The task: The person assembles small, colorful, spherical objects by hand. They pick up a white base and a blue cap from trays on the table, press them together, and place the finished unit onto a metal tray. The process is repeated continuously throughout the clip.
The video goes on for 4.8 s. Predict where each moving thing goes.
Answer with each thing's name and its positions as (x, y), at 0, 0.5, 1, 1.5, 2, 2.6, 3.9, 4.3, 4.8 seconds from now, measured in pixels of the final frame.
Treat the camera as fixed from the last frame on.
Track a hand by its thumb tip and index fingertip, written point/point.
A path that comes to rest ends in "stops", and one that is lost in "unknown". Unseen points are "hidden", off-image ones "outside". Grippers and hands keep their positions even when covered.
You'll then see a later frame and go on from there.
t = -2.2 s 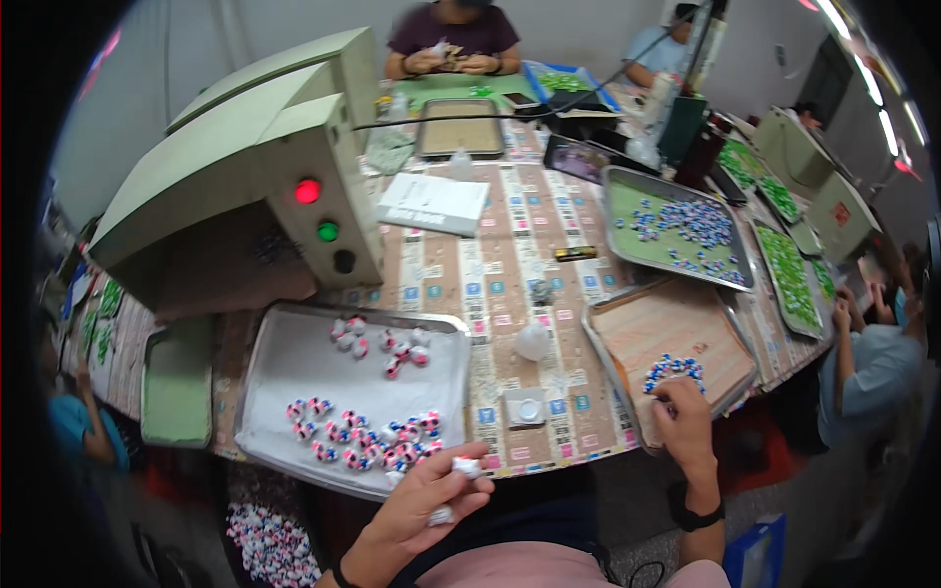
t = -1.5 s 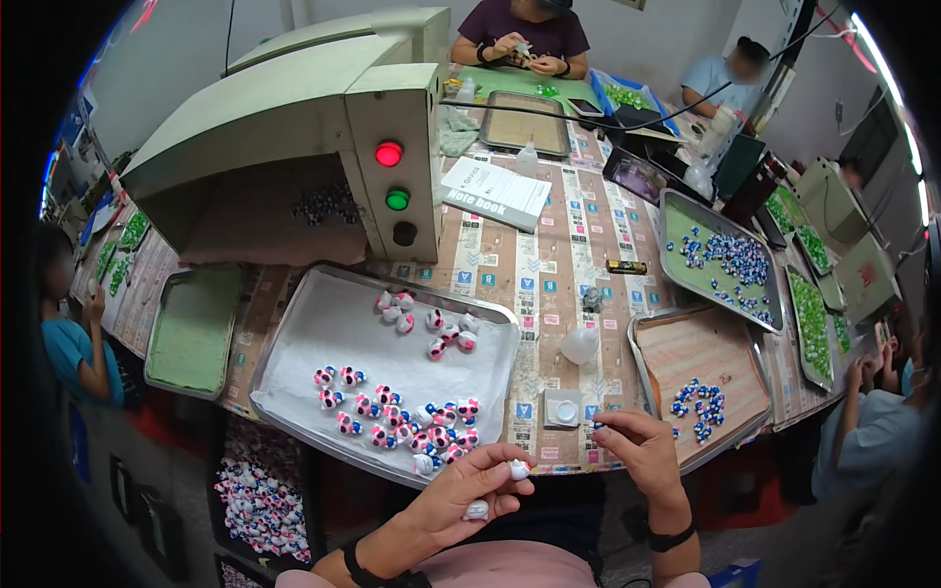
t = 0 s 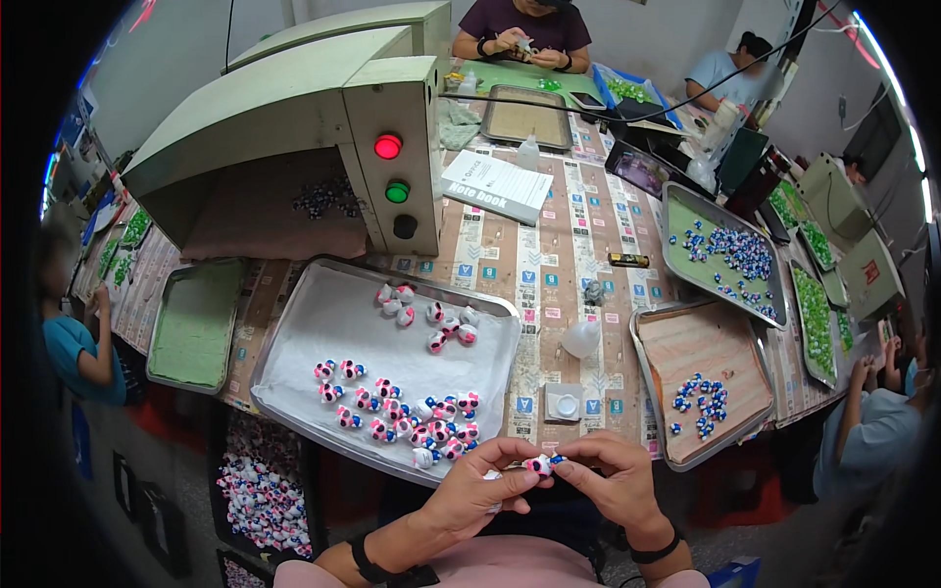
white and pink toy head: (538, 466) (533, 475) (320, 390) (305, 387) stops
small blue cap piece: (556, 460) (548, 471) (336, 390) (315, 381) stops
white and pink toy head: hidden (482, 480) (478, 470) (474, 460) (470, 450) (510, 456) (533, 460) (537, 471) (345, 367)
small blue cap piece: hidden hidden hidden (689, 430) (662, 429) (592, 428) (551, 457) (550, 469) (367, 362)
white and pink toy head: (493, 506) hidden hidden hidden (440, 489) (473, 497) (494, 502) hidden hidden
left hand: (530, 475)/(536, 452) (526, 481)/(535, 460) (328, 397)/(323, 376) (278, 373)/(283, 376) (458, 454)/(482, 436) (505, 452)/(523, 437) (526, 465)/(531, 447) (527, 475)/(531, 459) (361, 375)/(359, 354)
right hand: (560, 468)/(558, 448) (551, 479)/(549, 460) (638, 442)/(638, 430) (691, 436)/(693, 424) (664, 438)/(661, 425) (593, 436)/(588, 424) (557, 466)/(557, 449) (553, 476)/(552, 459) (602, 450)/(602, 434)

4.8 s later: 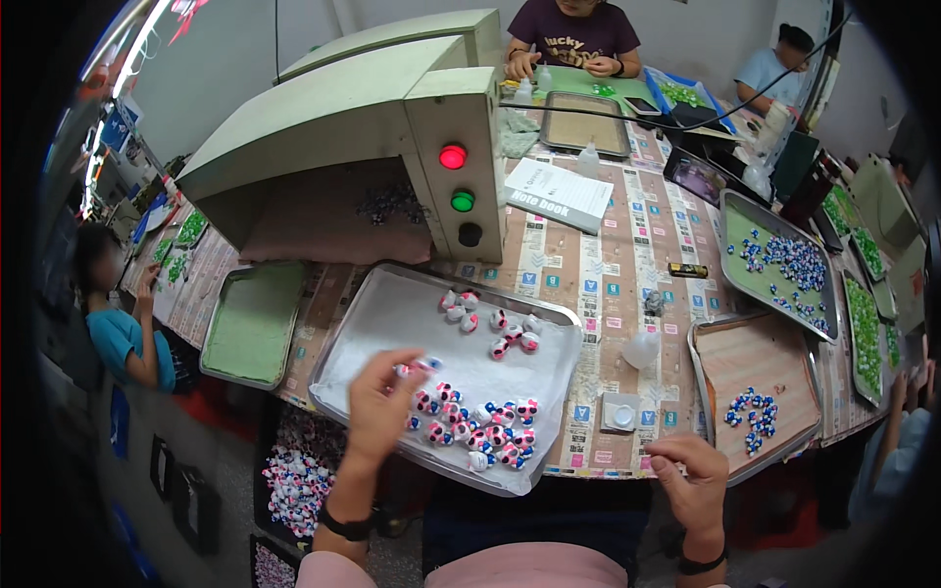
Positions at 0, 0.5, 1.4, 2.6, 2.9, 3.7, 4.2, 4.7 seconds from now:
white and pink toy head: (410, 369) (369, 352) (379, 354) stops
small blue cap piece: (432, 365) (379, 352) (391, 351) stops
white and pink toy head: hidden hidden (581, 460) (586, 462) (591, 464) (421, 363) hidden hidden
small blue cap piece: hidden (737, 416) (678, 435) (615, 457) (606, 465) (444, 354) hidden hidden
left hand: (425, 377)/(424, 356) (370, 357)/(366, 335) (564, 458)/(583, 443) (576, 470)/(586, 448) (581, 476)/(590, 452) (441, 367)/(439, 350) (461, 342)/(468, 297) (468, 336)/(465, 312)
right hand: (655, 460)/(656, 444) (743, 432)/(745, 418) (677, 440)/(678, 428) (620, 464)/(621, 447) (607, 476)/(607, 457) (643, 462)/(643, 446) (668, 457)/(668, 447) (698, 449)/(700, 437)

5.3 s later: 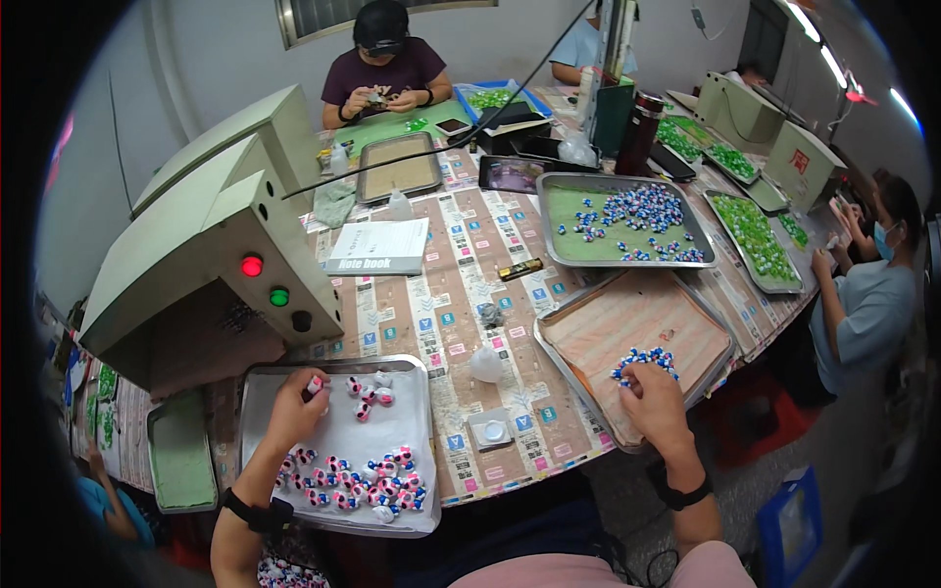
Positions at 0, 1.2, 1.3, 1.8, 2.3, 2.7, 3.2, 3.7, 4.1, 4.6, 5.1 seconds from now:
white and pink toy head: (315, 384) (421, 490) (431, 493) (458, 500) (473, 495) (477, 497) (395, 471) (297, 434) (307, 434) stops
small blue cap piece: (625, 382) (519, 428) (515, 429) (506, 429) (488, 490) (490, 497) (412, 471) (319, 435) stops
white and pink toy head: hidden (424, 516) (432, 521) (453, 533) (462, 530) (463, 531) (434, 516) (403, 498) (379, 483) (457, 491) (463, 496)
small blue cap piece: hidden hidden hidden hidden hidden hidden hidden hidden (614, 376) (564, 441) (530, 431)
white and pink toy head: hidden hidden hidden (431, 520) (440, 517) (440, 517) (364, 493) (288, 456) (357, 486) (431, 500) (438, 506)
white and pink toy head: hidden (411, 535) (421, 538) (441, 546) hidden hidden hidden hidden (365, 519) (433, 532) (441, 539)
left hand: (326, 391)/(324, 378) (405, 488)/(431, 473) (416, 491)/(444, 477) (447, 499)/(467, 485) (464, 500)/(477, 480) (470, 503)/(477, 483) (393, 478)/(395, 462) (313, 453)/(300, 441) (386, 494)/(370, 478) (443, 493)/(461, 471) (450, 499)/(466, 479)
right hand: (628, 390)/(628, 378) (526, 435)/(519, 420) (520, 433)/(515, 421) (513, 433)/(507, 424) (497, 497)/(489, 482) (495, 505)/(488, 488) (494, 499)/(488, 478) (646, 386)/(643, 372) (622, 384)/(616, 370) (567, 441)/(555, 433) (526, 440)/(520, 428)

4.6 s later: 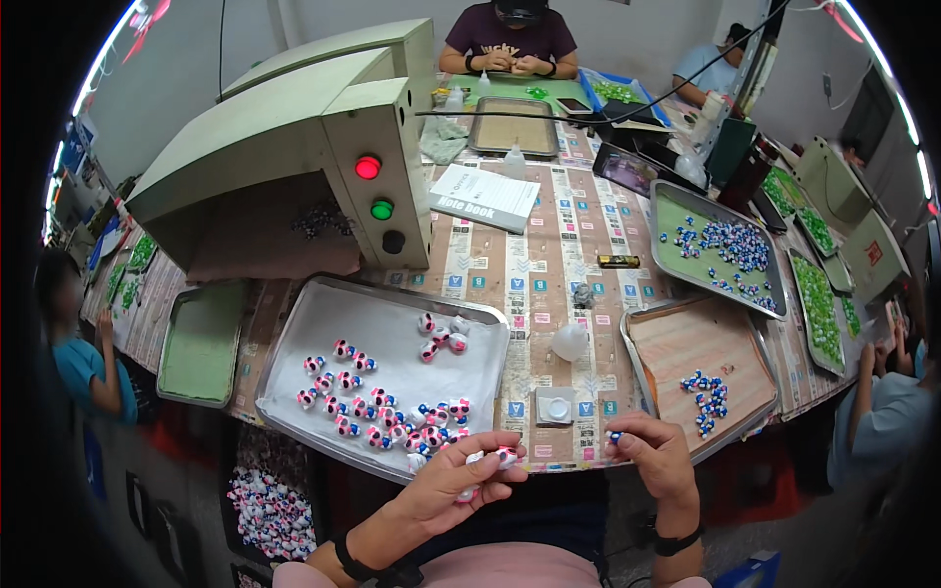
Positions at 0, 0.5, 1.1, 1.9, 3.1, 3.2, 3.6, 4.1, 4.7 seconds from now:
white and pink toy head: (506, 457) (509, 465) (514, 466) (525, 468) (378, 368) stops
small blue cap piece: (615, 437) (585, 418) (572, 406) (544, 467) (391, 372) stops
white and pink toy head: (475, 460) (477, 468) (478, 473) (485, 473) (373, 394) (404, 411) (495, 455) (502, 454) (511, 457)
small blue cap piece: hidden hidden hidden hidden (685, 387) (686, 387) (635, 419) (570, 410) (556, 422)
white and pink toy head: (466, 494) (471, 503) hidden hidden hidden (386, 451) (460, 494) hidden hidden
left hand: (492, 456)/(514, 438) (497, 464)/(516, 447) (506, 471)/(521, 453) (520, 477)/(527, 457) (388, 405)/(392, 377) (409, 422)/(419, 390) (491, 457)/(511, 441) (493, 459)/(512, 441) (503, 462)/(520, 442)
right hand: (622, 436)/(612, 425) (585, 424)/(582, 411) (572, 412)/(571, 402) (547, 475)/(544, 457) (690, 396)/(689, 380) (687, 393)/(687, 378) (636, 426)/(636, 411) (575, 417)/(572, 402) (564, 431)/(563, 417)

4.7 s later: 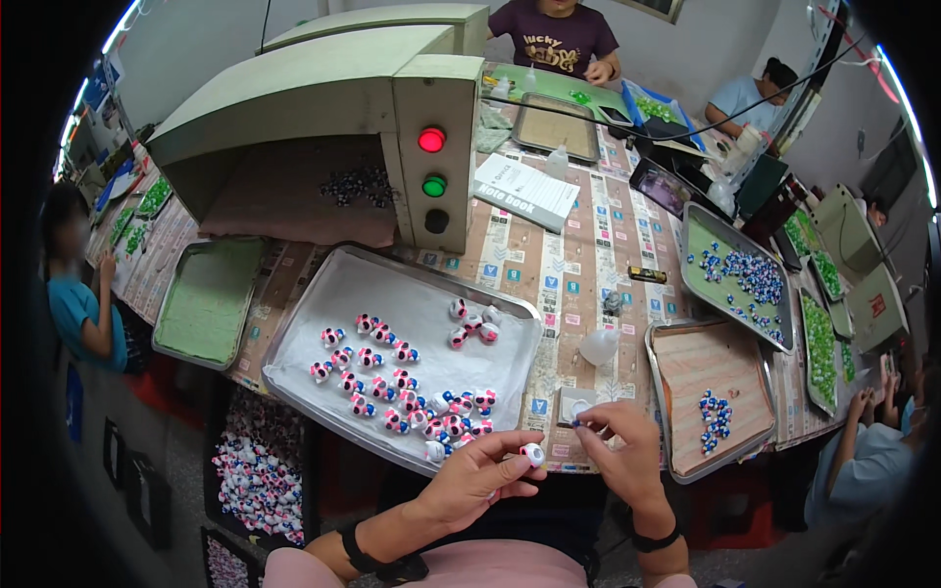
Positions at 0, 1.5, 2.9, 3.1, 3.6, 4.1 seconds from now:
white and pink toy head: (532, 454) (394, 373) (412, 369) stops
small blue cap piece: (576, 423) (410, 377) (422, 363) stops
white and pink toy head: hidden hidden (517, 459) (518, 461) (531, 457) (542, 464)
small blue cap piece: hidden (704, 406) (597, 423) (584, 410) (578, 420) (554, 465)
left hand: (522, 458)/(537, 439) (402, 383)/(399, 363) (508, 464)/(529, 442) (510, 462)/(528, 443) (523, 462)/(537, 442) (534, 470)/(545, 451)
right hand: (581, 433)/(583, 419) (701, 420)/(704, 407) (601, 434)/(601, 420) (588, 415)/(587, 402) (584, 428)/(585, 416) (558, 475)/(559, 455)

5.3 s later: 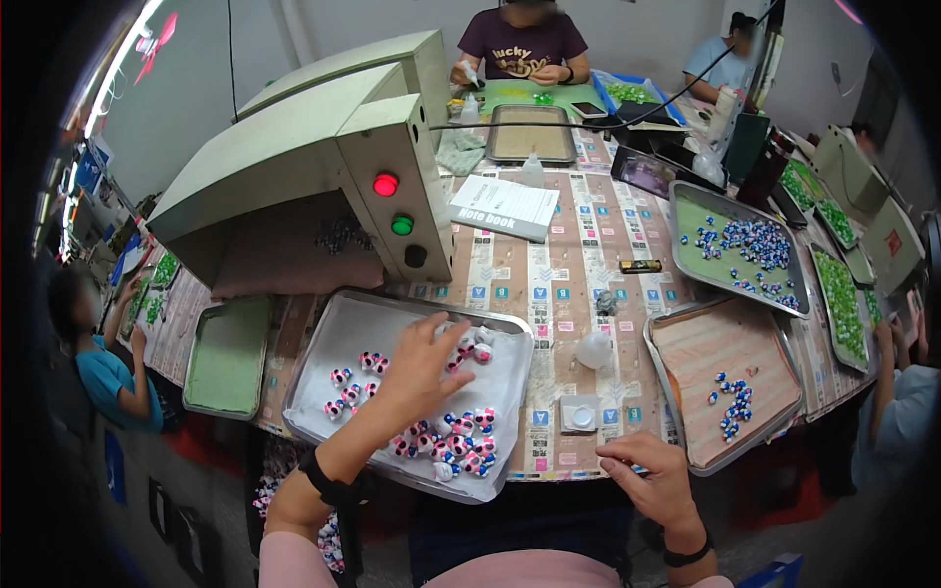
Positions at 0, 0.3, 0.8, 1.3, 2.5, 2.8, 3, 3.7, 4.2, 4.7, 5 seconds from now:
bunch of white and pink toy heads: (473, 347) (478, 350) (454, 327) (425, 424) (487, 498) (490, 500) (493, 497) (503, 496) (475, 473) (411, 415) (448, 452)
white and pink toy head: hidden hidden hidden (441, 399) (517, 479) (521, 480) (527, 472) (539, 485) (513, 454) (431, 402) (440, 399)
small blue cap piece: hidden hidden hidden (707, 392) (585, 413) (581, 412) (584, 420) (550, 486) (530, 459) (444, 408) (452, 407)
left hand: (464, 383)/(462, 334) (486, 370)/(489, 325) (465, 327)/(466, 321) (419, 380)/(442, 388) (509, 474)/(529, 463) (514, 477)/(534, 459) (514, 475)/(538, 455) (532, 484)/(545, 475) (512, 456)/(512, 442) (425, 409)/(420, 395) (475, 458)/(476, 444)
right hand: (606, 465)/(603, 450) (612, 468)/(611, 454) (689, 424)/(693, 411) (704, 402)/(703, 388) (591, 418)/(589, 409) (590, 417)/(587, 410) (591, 426)/(589, 416) (559, 494)/(559, 476) (576, 479)/(577, 460) (726, 396)/(727, 383) (721, 391)/(718, 373)

